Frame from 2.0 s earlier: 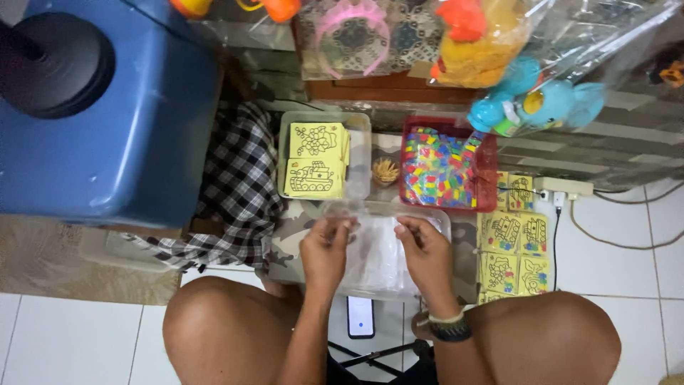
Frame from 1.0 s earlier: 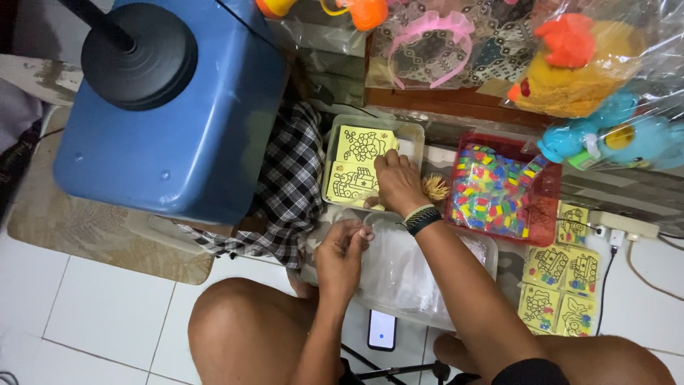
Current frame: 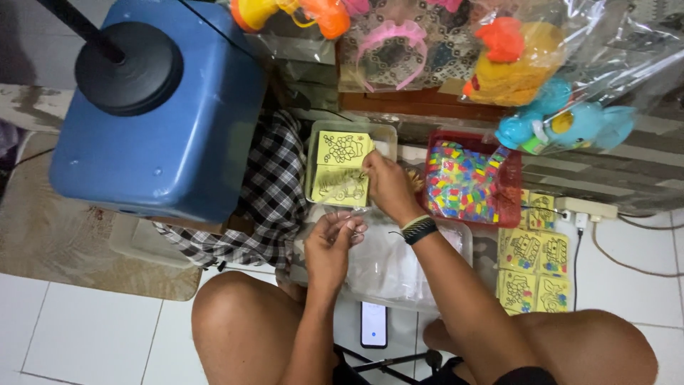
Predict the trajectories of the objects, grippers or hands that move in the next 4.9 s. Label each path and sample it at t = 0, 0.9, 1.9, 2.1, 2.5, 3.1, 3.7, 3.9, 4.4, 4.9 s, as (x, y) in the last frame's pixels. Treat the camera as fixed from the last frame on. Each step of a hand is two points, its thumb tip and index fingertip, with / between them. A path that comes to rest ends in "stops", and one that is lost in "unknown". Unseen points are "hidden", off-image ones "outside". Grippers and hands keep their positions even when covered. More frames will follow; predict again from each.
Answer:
clear plastic sleeve: (344, 214) (418, 251) (425, 256) (423, 259) (421, 258) (414, 265) (401, 236) (397, 227) stops
yellow tank picture card: (341, 185) (488, 217) (441, 255) (435, 261) (429, 265) (420, 274) (406, 243) (402, 237) (398, 236) (397, 234)
left hand: (350, 223)/(350, 214) (425, 265)/(426, 255) (429, 272)/(431, 260) (428, 267)/(427, 261) (432, 261)/(428, 256) (422, 259)/(423, 248) (404, 249)/(400, 241) (400, 238)/(398, 237) (391, 242)/(393, 237) (392, 239)/(395, 231)
right hand: (369, 172)/(365, 170) (512, 217)/(513, 219) (448, 231)/(437, 219) (439, 238)/(442, 234) (433, 242)/(430, 233) (426, 263)/(426, 245) (479, 214)/(473, 207) (506, 191)/(502, 185) (490, 171)/(486, 179) (483, 164)/(492, 170)

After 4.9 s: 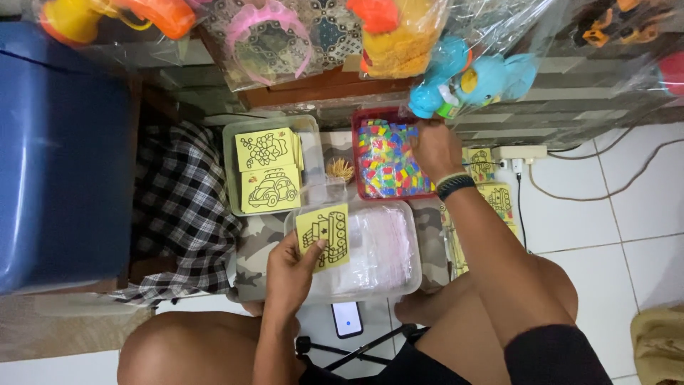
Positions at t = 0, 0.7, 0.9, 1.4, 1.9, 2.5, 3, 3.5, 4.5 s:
clear plastic sleeve: (323, 227) (335, 226) (344, 231) (350, 233) (352, 236) (344, 247) (341, 240) (347, 248) (295, 224)
yellow tank picture card: (323, 237) (336, 234) (345, 238) (349, 240) (351, 243) (344, 256) (342, 248) (347, 255) (301, 230)
small multicolored paint packet: hidden (392, 192) (385, 187) (374, 214) (367, 225) (346, 250) (340, 243) (351, 268) (312, 241)
left hand: (323, 241)/(327, 230) (337, 238)/(333, 232) (344, 245)/(341, 238) (347, 246)/(348, 236) (350, 251)/(350, 238) (349, 257)/(348, 244) (345, 249)/(344, 237) (346, 251)/(347, 243) (302, 227)/(296, 222)
right hand: (411, 135)/(421, 140) (386, 203)/(384, 195) (371, 210)/(366, 206) (375, 214)/(362, 207) (373, 220)/(362, 213) (350, 229)/(351, 237) (367, 237)/(368, 208) (362, 233)/(362, 235) (346, 162)/(346, 150)

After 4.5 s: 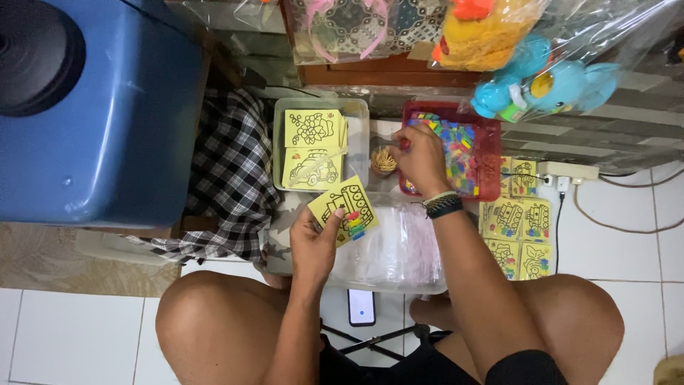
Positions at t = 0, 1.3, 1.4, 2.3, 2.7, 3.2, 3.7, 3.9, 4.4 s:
clear plastic sleeve: (339, 203) (382, 221) (385, 223) (392, 238) (391, 243) (382, 232) (377, 234) stops
yellow tank picture card: (344, 211) (380, 229) (383, 231) (390, 244) (390, 250) (381, 241) (377, 239) (376, 231) (376, 238)
small multicolored paint packet: (354, 224) (380, 237) (381, 238) (383, 256) (384, 265) (378, 252) (377, 249) stops
wooden toothpick: hidden (427, 212) (425, 212) (415, 228) (397, 232) hidden hidden hidden hidden
left hand: (347, 208)/(339, 202) (377, 233)/(378, 222) (382, 238)/(384, 227) (386, 249)/(387, 237) (387, 251)/(388, 241) (382, 238)/(380, 231) (364, 224)/(373, 224) (358, 222)/(371, 228) (349, 218)/(342, 195)
right hand: (392, 151)/(394, 139) (451, 210)/(444, 210) (452, 207)/(444, 207) (418, 219)/(416, 225) (399, 231)/(396, 229) (401, 224)/(407, 210) (395, 221)/(396, 226) (395, 221)/(393, 224) (398, 213)/(392, 224)

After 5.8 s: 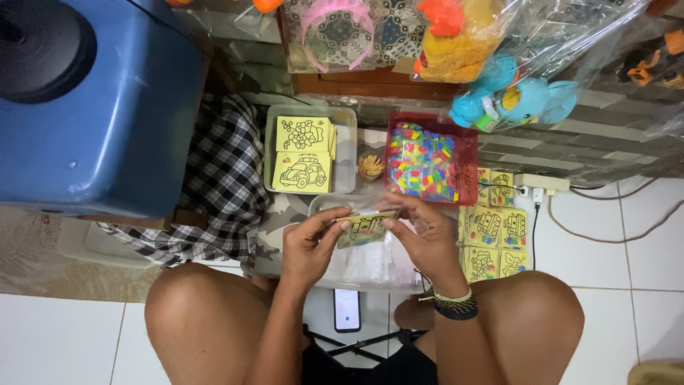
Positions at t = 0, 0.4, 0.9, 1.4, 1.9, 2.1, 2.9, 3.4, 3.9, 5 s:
clear plastic sleeve: (364, 227) (362, 229) (362, 232) (359, 226) (360, 222) (364, 218) (370, 209) (509, 206) (586, 260) (454, 214)
yellow tank picture card: (364, 229) (362, 229) (362, 232) (359, 226) (360, 222) (364, 218) (370, 209) (509, 206) (586, 260) (454, 214)
small multicolored paint packet: (363, 236) (360, 237) (364, 242) (362, 241) (365, 239) (367, 235) (375, 225) (499, 233) (571, 277) hidden
left hand: (346, 224)/(348, 211) (340, 220)/(342, 210) (342, 220)/(342, 216) (342, 218)/(337, 216) (347, 217)/(342, 212) (347, 220)/(340, 211) (347, 218)/(342, 212) (373, 230)/(370, 216) (382, 259)/(377, 229) (379, 260)/(378, 227)
right hand: (378, 222)/(384, 195) (384, 219)/(384, 211) (386, 216)/(383, 210) (384, 214)/(384, 208) (383, 210)/(387, 201) (388, 206)/(393, 198) (387, 203)/(397, 196) (520, 218)/(539, 210) (589, 269)/(600, 270) (446, 219)/(460, 208)

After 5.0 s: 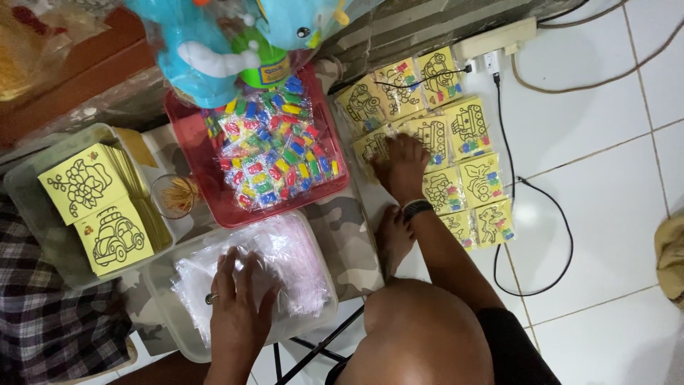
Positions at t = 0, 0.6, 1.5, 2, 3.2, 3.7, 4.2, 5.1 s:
clear plastic sleeve: (379, 153) (376, 154) (376, 184) (376, 184) (376, 184) hidden hidden hidden
yellow tank picture card: (379, 153) (376, 154) (376, 184) (376, 184) (376, 184) hidden hidden hidden
clear plastic sleeve: hidden hidden hidden (221, 313) (186, 365) (201, 366) (199, 344) (75, 359)
yellow car picture card: (114, 236) (114, 236) (114, 236) (114, 236) (114, 236) (114, 236) (114, 236) (136, 225)
left hand: (276, 289)/(253, 255) (277, 288)/(253, 256) (260, 282)/(253, 268) (213, 325)/(192, 312) (203, 362)/(220, 340) (210, 361)/(214, 343) (206, 356)/(223, 337) (79, 375)/(94, 355)
right hand: (375, 160)/(387, 139) (371, 189)/(370, 150) (501, 211)/(501, 199) (212, 354)/(260, 287) (198, 377)/(199, 331) (198, 371)/(195, 364) (209, 348)/(202, 341) (162, 230)/(157, 194)

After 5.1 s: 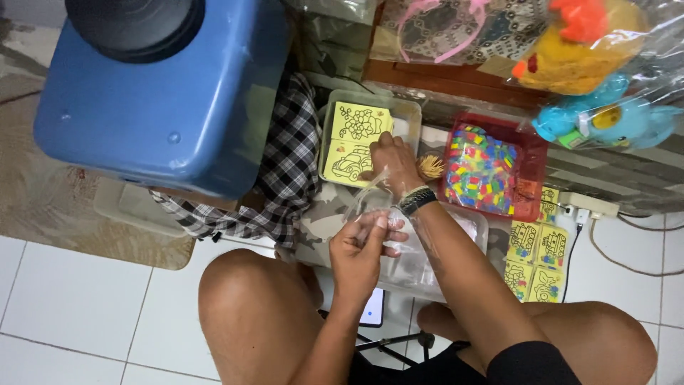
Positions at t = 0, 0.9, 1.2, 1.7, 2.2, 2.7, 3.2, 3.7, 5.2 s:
clear plastic sleeve: (383, 209) (435, 244) (449, 253) (457, 270) (449, 258) (441, 255) (455, 256) (458, 257) (385, 216)
yellow car picture card: (351, 164) (565, 246) (570, 251) (538, 255) (502, 246) (459, 254) (458, 263) (461, 268) (391, 229)
left hand: (384, 218)/(390, 214) (436, 251)/(440, 260) (454, 267)/(456, 266) (462, 287)/(465, 284) (450, 275)/(454, 272) (444, 266)/(440, 261) (443, 266)/(437, 273) (458, 264)/(452, 270) (394, 229)/(389, 220)
right hand: (362, 177)/(375, 155) (628, 248)/(611, 254) (598, 247)/(612, 243) (570, 251)/(573, 239) (520, 230)/(516, 215) (478, 237)/(473, 222) (471, 246)/(474, 239) (497, 246)/(493, 229) (453, 168)/(447, 164)

